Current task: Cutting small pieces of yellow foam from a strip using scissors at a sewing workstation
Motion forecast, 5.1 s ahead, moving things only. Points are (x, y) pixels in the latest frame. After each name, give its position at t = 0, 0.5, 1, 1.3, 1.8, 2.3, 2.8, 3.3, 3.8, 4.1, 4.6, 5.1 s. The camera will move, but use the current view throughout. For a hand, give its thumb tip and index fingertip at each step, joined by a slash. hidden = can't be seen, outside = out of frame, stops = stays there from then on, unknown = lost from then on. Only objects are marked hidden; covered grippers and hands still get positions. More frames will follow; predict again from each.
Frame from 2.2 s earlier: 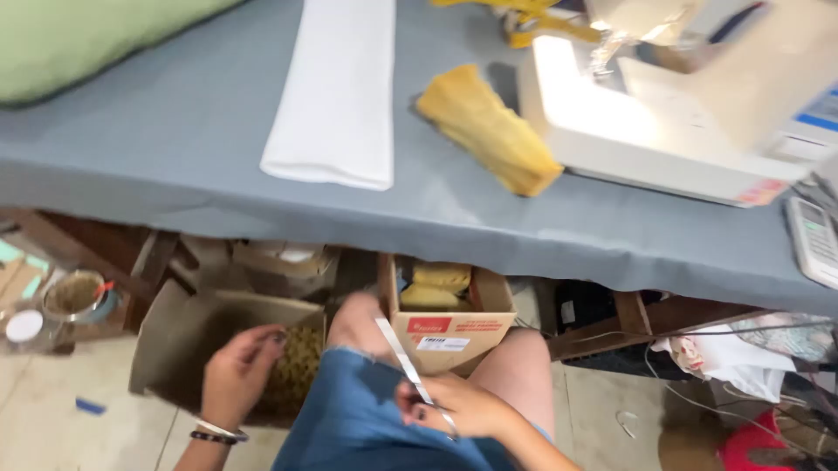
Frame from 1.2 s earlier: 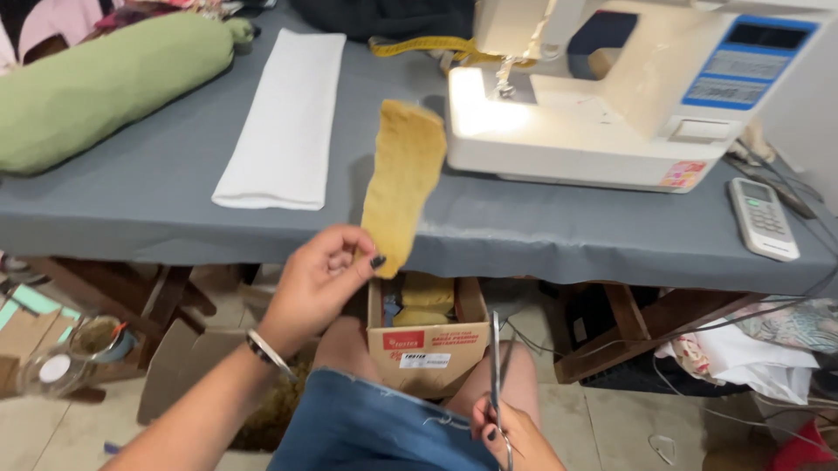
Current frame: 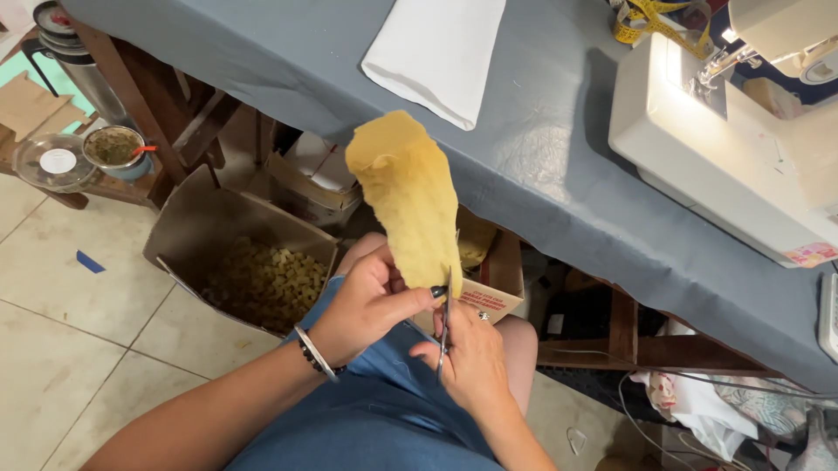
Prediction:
metal scissors: (445, 311) (446, 312) (435, 329) (434, 322) (450, 334) (513, 376) (490, 274) (502, 284) (429, 341) (423, 331) (419, 321) (394, 314)
wide yellow foam piece: (409, 203) (408, 207) (399, 237) (390, 240) (398, 226) (408, 248) (436, 236) (404, 257) (372, 219) (380, 221) (369, 211) (343, 198)
left hand: (435, 295)/(432, 276) (437, 299)/(429, 251) (418, 279)/(418, 249) (413, 276)/(414, 251) (420, 263)/(416, 239) (411, 282)/(411, 211) (419, 274)/(467, 259) (418, 333)/(432, 276) (395, 278)/(393, 237) (398, 282)/(395, 242) (392, 274)/(389, 233) (359, 266)/(354, 213)
right hand: (419, 351)/(435, 322) (420, 340)/(445, 343) (404, 365)/(434, 347) (411, 351)/(442, 347) (431, 367)/(445, 356) (504, 408)/(506, 406) (443, 318)/(460, 299) (445, 307)/(447, 278) (406, 386)/(427, 343) (398, 366)/(432, 344) (401, 364)/(425, 354) (373, 351)/(404, 319)

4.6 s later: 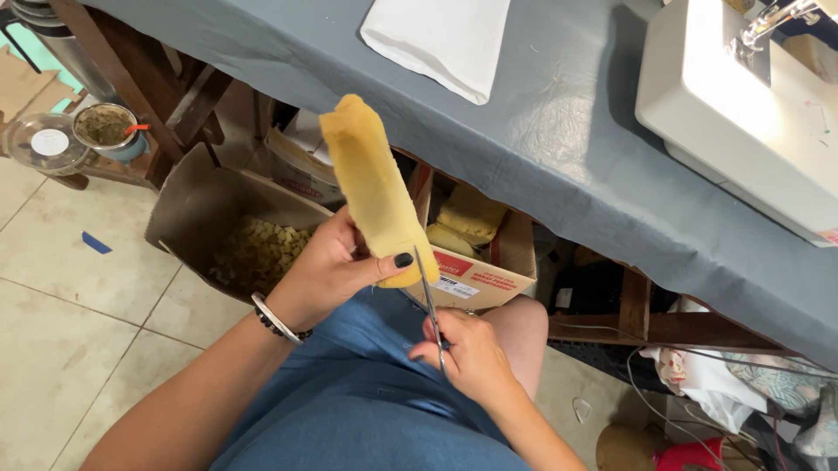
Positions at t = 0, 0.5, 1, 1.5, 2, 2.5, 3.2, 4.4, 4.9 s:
metal scissors: (431, 307) (405, 300) (392, 307) (386, 295) (382, 302) (386, 296) (387, 309) (386, 297) (386, 291)
wide yellow foam piece: (377, 194) (346, 181) (310, 181) (320, 193) (333, 208) (343, 210) (344, 243) (344, 261) (342, 257)
left hand: (402, 262)/(398, 218) (368, 256)/(361, 197) (342, 264)/(329, 202) (347, 269)/(328, 211) (355, 284)/(341, 230) (356, 284)/(340, 229) (360, 282)/(335, 265) (345, 272)/(339, 236) (333, 264)/(328, 219)
right hand: (412, 352)/(436, 340) (383, 338)/(414, 304) (373, 363)/(392, 321) (373, 339)/(402, 322) (362, 342)/(385, 316) (365, 332)/(389, 330) (365, 344)/(394, 323) (369, 341)/(398, 320) (378, 322)/(410, 317)

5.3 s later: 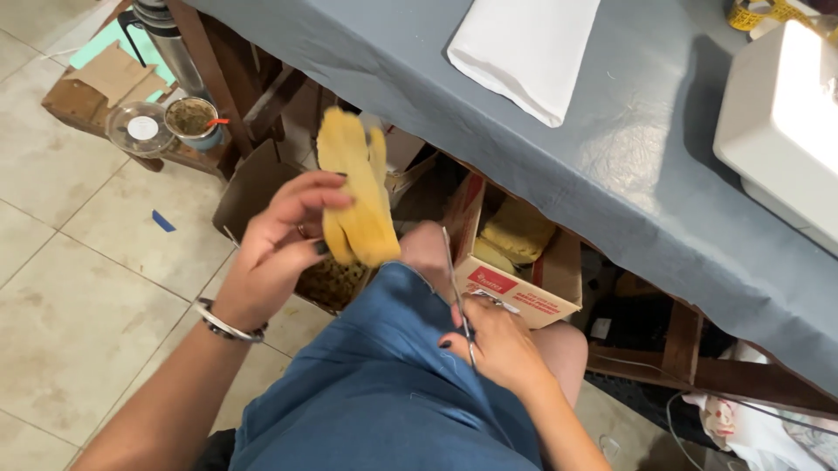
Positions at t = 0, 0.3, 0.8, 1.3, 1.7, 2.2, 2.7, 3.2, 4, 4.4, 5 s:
metal scissors: (457, 290) (424, 313) (424, 288) (425, 283) (423, 297) (420, 294) (417, 298) (424, 305) (432, 317) (431, 304) (426, 315)
wide yellow foam piece: (356, 190) (363, 171) (377, 180) (378, 186) (370, 204) (379, 225) (370, 234) (385, 258) (398, 263) (396, 270) (379, 264)
left hand: (319, 254)/(347, 206) (369, 240)/(367, 216) (393, 252)/(396, 227) (395, 259)/(385, 222) (390, 262)/(378, 231) (400, 274)/(387, 247) (380, 258)/(372, 217) (385, 279)/(387, 255) (402, 286)/(399, 246) (401, 287)/(401, 251) (375, 278)/(409, 251)
right hand: (442, 339)/(462, 326) (404, 358)/(434, 331) (395, 333)/(430, 316) (401, 330)/(442, 318) (399, 343)/(438, 323) (397, 335)/(428, 326) (396, 340)/(431, 327) (404, 338)/(435, 322) (407, 345)/(419, 336) (397, 337)/(405, 318) (402, 352)/(433, 338)

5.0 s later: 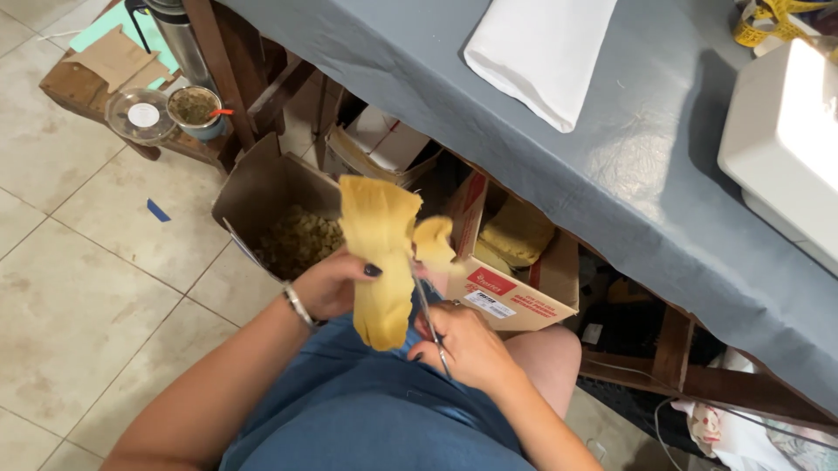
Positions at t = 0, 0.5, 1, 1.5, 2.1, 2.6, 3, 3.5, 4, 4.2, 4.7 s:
metal scissors: (427, 314) (471, 375) (565, 340) (647, 411) (576, 323) (348, 255) (309, 246) (310, 258) (311, 261) (313, 256) (310, 254)
wide yellow foam piece: (380, 262) (376, 227) (470, 291) (700, 79) (674, 134) (674, 134) hidden hidden hidden hidden hidden
narrow yellow foam strip: (435, 246) (431, 230) (537, 312) (623, 377) (533, 359) (288, 223) (271, 231) (274, 233) (267, 232) (280, 236) (281, 232)
left hand: (379, 275)/(412, 250) (378, 230)/(434, 204) (495, 321)/(515, 277) (777, 121)/(743, 50) (517, 347)/(559, 323) (257, 229)/(271, 218) (251, 233)/(260, 226) (256, 236)/(263, 235) (253, 235)/(258, 234) (269, 238)/(275, 237) (274, 234)/(278, 234)
right hand: (403, 350)/(433, 338) (478, 429)/(490, 410) (510, 357)/(510, 369) (601, 405)/(595, 404) (534, 352)/(534, 365) (345, 283)/(346, 281) (301, 265)/(321, 280) (301, 278)/(311, 280) (302, 280)/(317, 289) stops

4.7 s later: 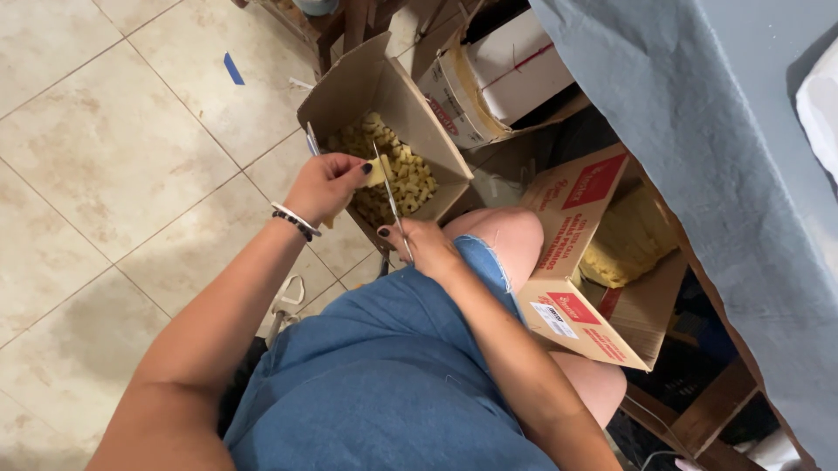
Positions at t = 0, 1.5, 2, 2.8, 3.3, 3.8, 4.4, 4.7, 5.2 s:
metal scissors: (393, 205) (383, 214) (385, 214) (398, 208) (396, 206) (394, 204) (393, 202) (466, 235) (633, 432)
narrow yellow foam strip: (372, 174) (358, 187) (355, 189) (359, 165) (365, 168) (365, 168) (368, 175) hidden hidden
left hand: (364, 174)/(367, 173) (367, 183)/(355, 151) (356, 189)/(349, 138) (349, 177)/(339, 159) (359, 180)/(349, 163) (366, 174)/(359, 157) (368, 181)/(355, 168) (392, 192)/(381, 155) (808, 381)/(829, 372)
right hand: (382, 231)/(394, 247) (378, 249)/(385, 245) (380, 248)/(389, 248) (386, 228)/(399, 252) (385, 230)/(396, 249) (384, 233)/(392, 248) (382, 230)/(396, 251) (449, 271)/(444, 264) (585, 439)/(590, 442)

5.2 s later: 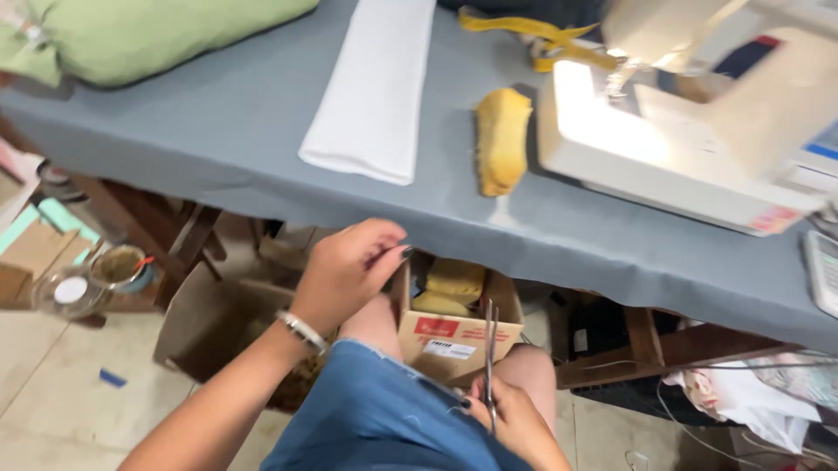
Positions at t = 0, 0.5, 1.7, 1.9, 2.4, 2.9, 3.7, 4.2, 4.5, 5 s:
metal scissors: (490, 366) (522, 396) (278, 309) (271, 319) (299, 325) (308, 329) (292, 387) (278, 374) stops
wide yellow foam piece: (503, 141) (507, 135) (234, 365) (229, 419) (250, 385) (219, 355) (218, 332) (212, 333) stops
left hand: (399, 250)/(401, 240) (504, 183)/(510, 161) (219, 380)/(171, 319) (216, 388)/(226, 375) (183, 365)/(195, 407) (234, 382)/(220, 350) (222, 359)/(206, 336) (228, 359)/(208, 337) (226, 358)/(210, 335) (208, 353)/(186, 333)
right hand: (465, 401)/(476, 401) (490, 427)/(508, 430) (243, 353)/(246, 348) (244, 369)/(245, 360) (265, 369)/(261, 351) (268, 373)/(273, 361) (286, 424)/(293, 396) (273, 414)/(294, 401) (275, 407)/(297, 401) (270, 419)/(293, 398)

